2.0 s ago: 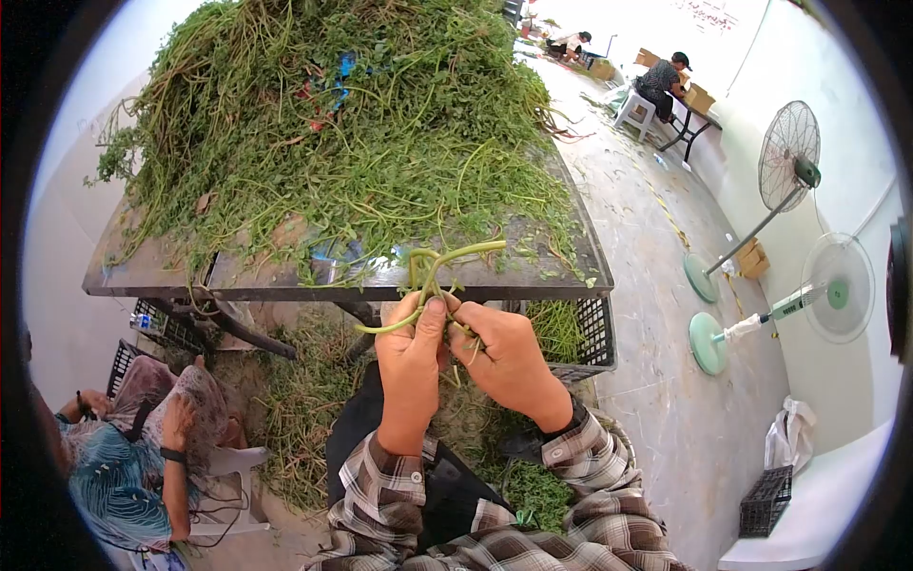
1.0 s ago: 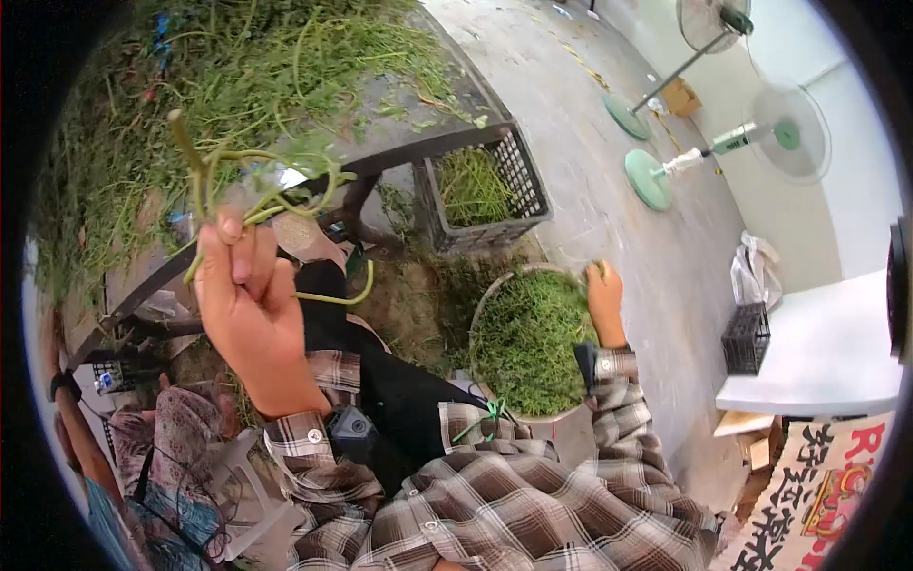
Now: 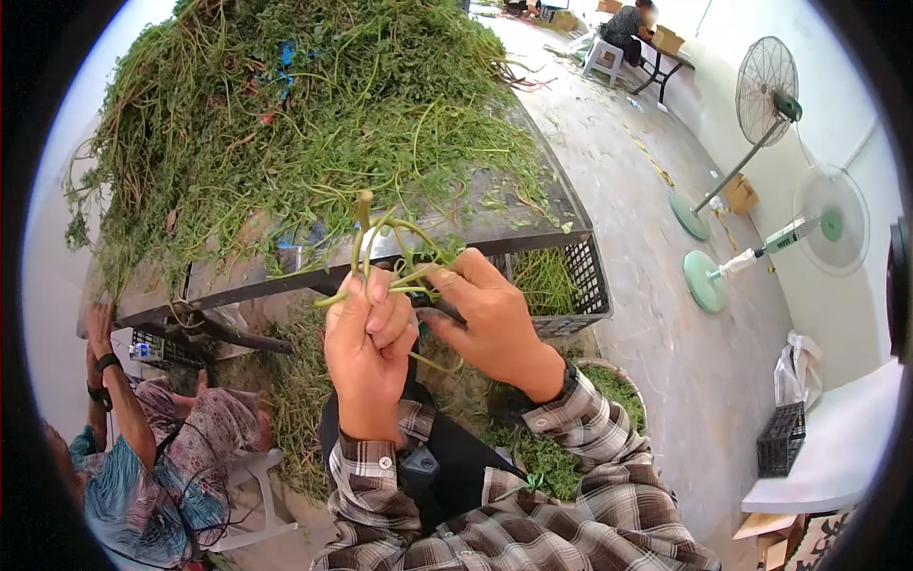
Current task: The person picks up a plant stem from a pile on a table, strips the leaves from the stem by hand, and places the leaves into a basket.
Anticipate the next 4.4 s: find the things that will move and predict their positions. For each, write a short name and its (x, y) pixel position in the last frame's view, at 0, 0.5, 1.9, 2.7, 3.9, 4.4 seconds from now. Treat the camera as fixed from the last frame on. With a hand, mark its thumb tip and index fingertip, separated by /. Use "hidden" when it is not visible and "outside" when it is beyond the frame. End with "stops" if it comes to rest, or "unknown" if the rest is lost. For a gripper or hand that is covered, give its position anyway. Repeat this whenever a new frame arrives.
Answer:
thick branched green stem: (377, 260) (388, 255) (310, 255) (355, 251) (404, 273) (428, 273)
left hand: (349, 275)/(371, 293) (379, 267)/(399, 277) (305, 276)/(324, 285) (343, 275)/(369, 294) (402, 303)/(443, 320) (426, 308)/(461, 320)
right hand: (437, 313)/(431, 274) (457, 306)/(448, 283) (577, 318)/(565, 309) (436, 325)/(422, 300) (544, 352)/(528, 332) (491, 324)/(482, 318)

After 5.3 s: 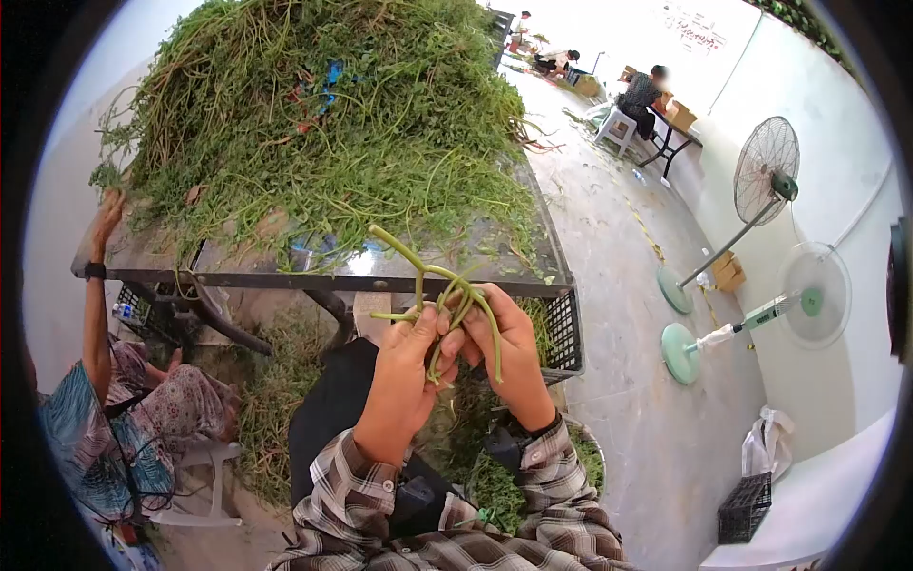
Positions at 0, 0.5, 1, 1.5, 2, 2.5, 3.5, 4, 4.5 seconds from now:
thick branched green stem: (442, 288) (384, 277) (461, 304) (456, 309) (464, 317) (459, 313) (483, 321) (521, 406) hidden
left hand: (427, 302)/(441, 328) (379, 292)/(398, 312) (453, 313)/(465, 334) (455, 322)/(459, 343) (455, 329)/(455, 360) (451, 323)/(456, 353) (464, 356)/(456, 352) (446, 323)/(449, 320) (392, 297)/(411, 298)
right hand: (464, 314)/(453, 300) (481, 362)/(474, 357) (480, 322)/(466, 305) (478, 314)/(470, 303) (507, 315)/(498, 306) (544, 308)/(538, 299) (479, 317)/(478, 316) (514, 406)/(515, 408) (565, 341)/(566, 336)

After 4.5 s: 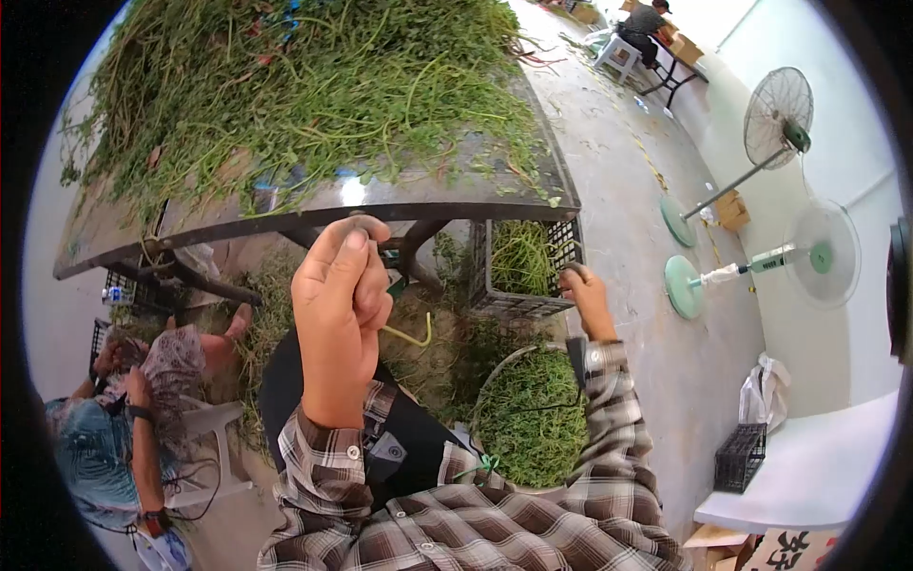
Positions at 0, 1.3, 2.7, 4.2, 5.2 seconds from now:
forked leafy green sprig: hidden hidden (381, 214) (466, 238) (478, 256)
left hand: (356, 229)/(382, 228) (319, 228)/(333, 214) (346, 226)/(379, 204) (435, 269)/(441, 279) (445, 275)/(447, 312)
right hand: (570, 271)/(571, 265) (519, 165)/(509, 156) (435, 302)/(406, 286) (528, 223)/(522, 207) (533, 202)/(515, 211)

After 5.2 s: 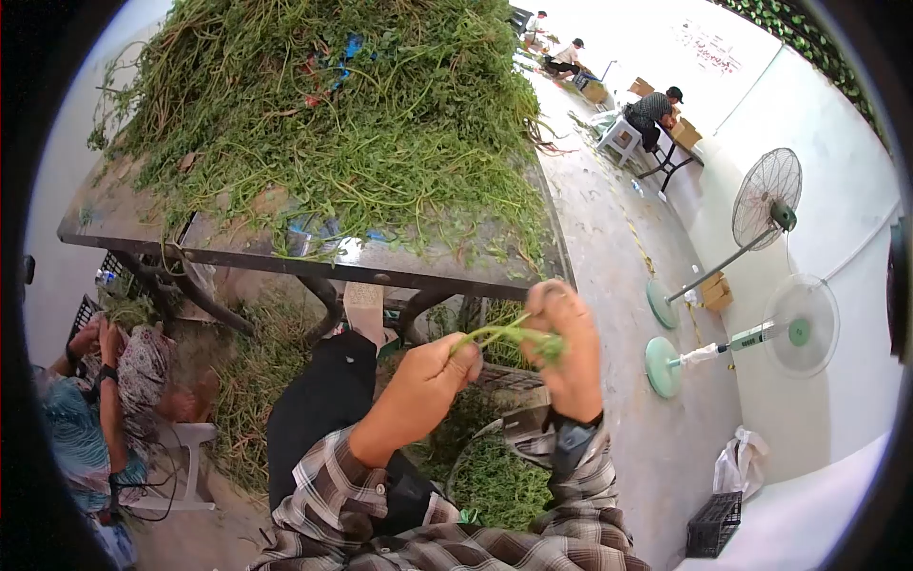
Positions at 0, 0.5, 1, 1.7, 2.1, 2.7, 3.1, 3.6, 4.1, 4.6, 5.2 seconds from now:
forked leafy green sprig: (502, 334) (503, 334) (528, 355) (520, 349) (482, 342) (510, 379) hidden hidden hidden hidden hidden
thin leafy green sprig: hidden hidden hidden hidden hidden hidden hidden hidden (389, 193) (463, 115) (495, 130)
left hand: (475, 347)/(469, 377) (470, 344)/(461, 373) (493, 371)/(483, 385) (493, 364)/(486, 392) (452, 332)/(467, 370) (480, 380)/(470, 370) (472, 362)/(460, 344) (459, 351)/(449, 335) (448, 342)/(441, 326) (446, 348)/(443, 334) (454, 351)/(451, 339)
right hand: (551, 296)/(535, 301) (532, 346)/(514, 330) (633, 328)/(616, 331) (553, 391)/(545, 375) (552, 352)/(529, 362) (535, 373)/(519, 376) (576, 343)/(582, 333) (505, 258)/(493, 256) (412, 214)/(406, 198) (525, 103)/(517, 103) (559, 110)/(548, 107)

